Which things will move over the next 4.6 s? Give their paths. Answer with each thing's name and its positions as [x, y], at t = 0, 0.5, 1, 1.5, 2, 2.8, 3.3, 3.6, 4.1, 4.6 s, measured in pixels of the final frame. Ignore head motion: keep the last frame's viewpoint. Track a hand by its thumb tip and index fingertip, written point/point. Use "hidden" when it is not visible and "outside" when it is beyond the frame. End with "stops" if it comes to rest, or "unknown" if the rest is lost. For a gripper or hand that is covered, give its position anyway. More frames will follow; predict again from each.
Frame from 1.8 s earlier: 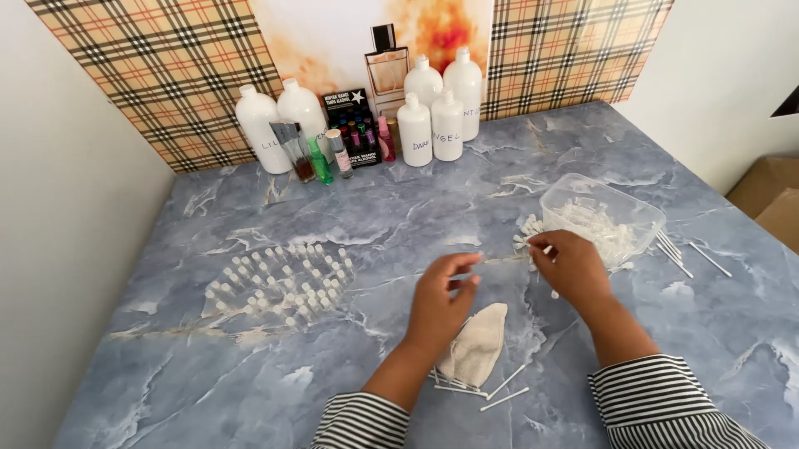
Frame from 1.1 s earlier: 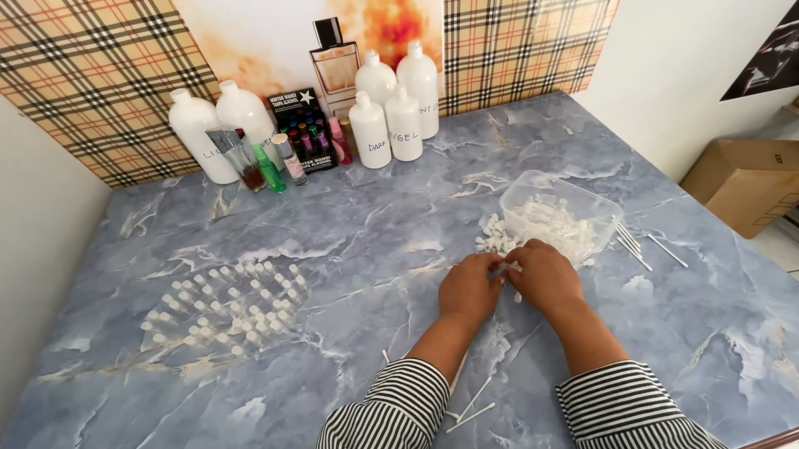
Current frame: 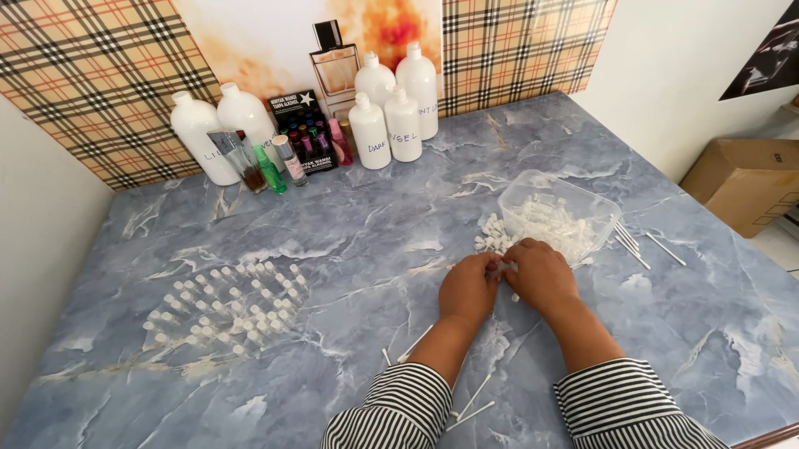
white spray cap with thin tube: hidden [500, 255] [493, 266] [475, 264] [389, 308] [380, 308] [366, 300] [369, 303] [375, 305] [364, 302]
white cotton swab: [386, 355] [386, 355] [386, 355] [386, 355] [386, 355] [386, 380] [389, 312] [390, 309] [394, 315] [394, 322]
left hand: [498, 278]/[499, 262] [488, 265]/[491, 249] [483, 275]/[491, 258] [463, 283]/[472, 265] [390, 313]/[391, 295] [382, 312]/[386, 302] [366, 302]/[370, 292] [371, 304]/[373, 293] [379, 308]/[379, 297] [369, 305]/[369, 292]
right hand: [506, 268]/[508, 263] [505, 261]/[504, 250] [501, 268]/[501, 258] [489, 261]/[484, 254] [420, 321]/[414, 317] [403, 358]/[400, 360] [409, 312]/[405, 311] [410, 308]/[405, 305] [403, 314]/[403, 310] [406, 319]/[404, 316]

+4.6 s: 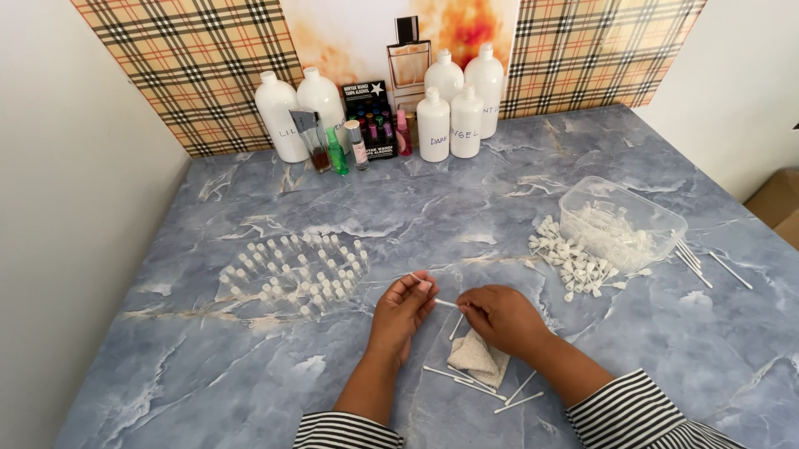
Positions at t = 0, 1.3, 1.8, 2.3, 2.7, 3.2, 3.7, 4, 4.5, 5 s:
white spray cap with thin tube: [422, 283] [458, 309] [460, 310] [460, 309] [458, 306] hidden hidden hidden hidden hidden
small clear vial: hidden hidden hidden hidden hidden hidden [466, 261] [462, 265] [461, 271] [460, 278]
white cotton swab: [452, 304] [449, 354] stops
left hand: [427, 286]/[426, 275] [461, 314]/[460, 300] [461, 316]/[456, 306] [462, 309]/[461, 300] [457, 308]/[455, 292] [462, 307]/[453, 279] [461, 292]/[457, 267] [460, 291]/[458, 276] [458, 292]/[458, 277] [461, 288]/[461, 271]
right hand: [462, 304]/[459, 301] [481, 307]/[475, 302] [476, 310]/[472, 309] [471, 311]/[468, 310] [480, 317]/[475, 306] [465, 306]/[463, 307] [467, 264]/[465, 251] [462, 267]/[460, 256] [465, 277]/[460, 272] [462, 280]/[462, 270]

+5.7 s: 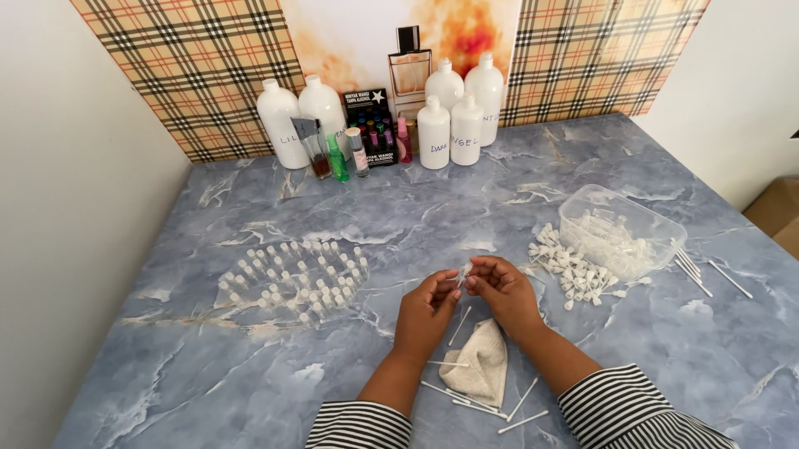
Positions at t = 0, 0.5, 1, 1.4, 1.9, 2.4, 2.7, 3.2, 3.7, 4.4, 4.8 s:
right hand: [469, 280]/[471, 260] [466, 282]/[468, 263] [466, 283]/[470, 258] [460, 288]/[461, 271] [461, 286]/[462, 271] [463, 285]/[465, 262] [466, 285]/[464, 260] [459, 288]/[462, 262] [462, 290]/[462, 269] [464, 285]/[466, 264] [460, 289]/[460, 275]

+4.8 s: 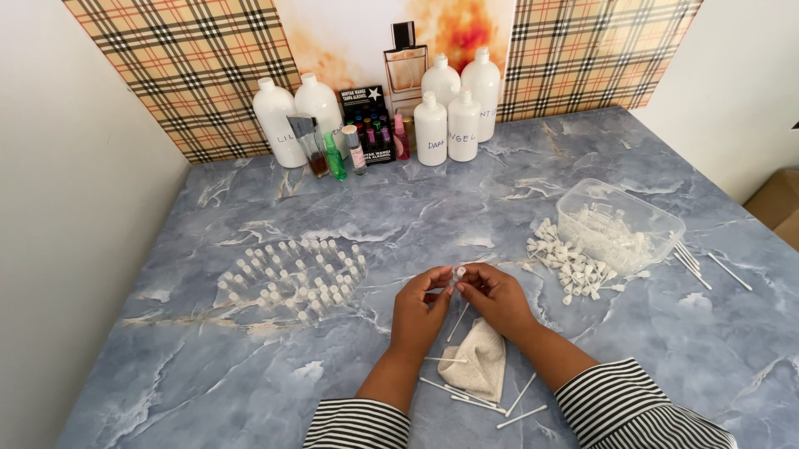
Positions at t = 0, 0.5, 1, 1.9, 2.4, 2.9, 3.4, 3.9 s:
white spray cap with thin tube: [461, 271] [456, 273] [413, 274] [355, 287] [356, 287] [356, 287] hidden hidden
small clear vial: [456, 282] [453, 285] [412, 286] [356, 297] [356, 295] [356, 295] hidden hidden
left hand: [452, 289]/[450, 268] [448, 288]/[450, 270] [411, 299]/[408, 273] [386, 333]/[358, 297] [387, 335]/[365, 300] [388, 328]/[392, 306] [447, 302]/[448, 279] [451, 309]/[455, 289]
right hand: [458, 285]/[459, 271] [458, 285]/[460, 274] [418, 288]/[417, 276] [365, 296]/[360, 293] [370, 299]/[362, 288] [425, 287]/[419, 276] [470, 299]/[465, 297] [466, 299]/[461, 297]

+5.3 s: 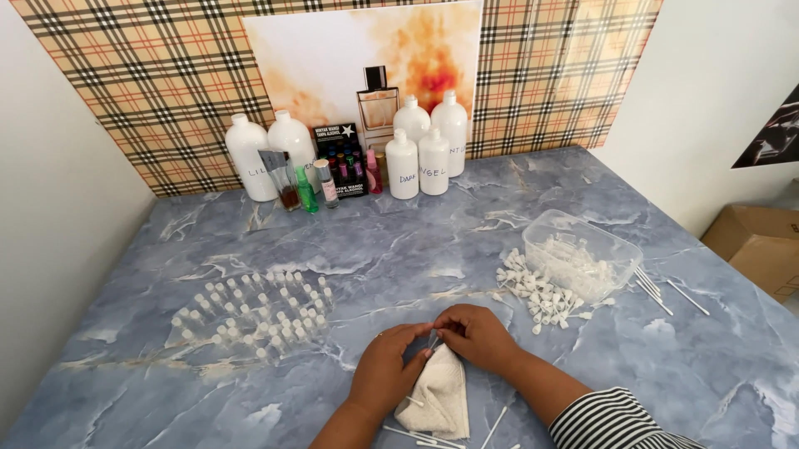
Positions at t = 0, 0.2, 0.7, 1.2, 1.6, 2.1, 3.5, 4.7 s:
left hand: [428, 352]/[432, 326] [428, 352]/[431, 326] [428, 354]/[432, 328] [459, 306]/[461, 285] [547, 249]/[550, 238] [560, 245]/[556, 253] [438, 297]/[432, 278] [439, 307]/[437, 278]
right hand: [440, 330]/[433, 329] [438, 331]/[434, 329] [439, 332]/[433, 329] [492, 269]/[489, 262] [577, 237]/[576, 228] [569, 260]/[569, 250] [446, 307]/[446, 297] [448, 308]/[444, 276]

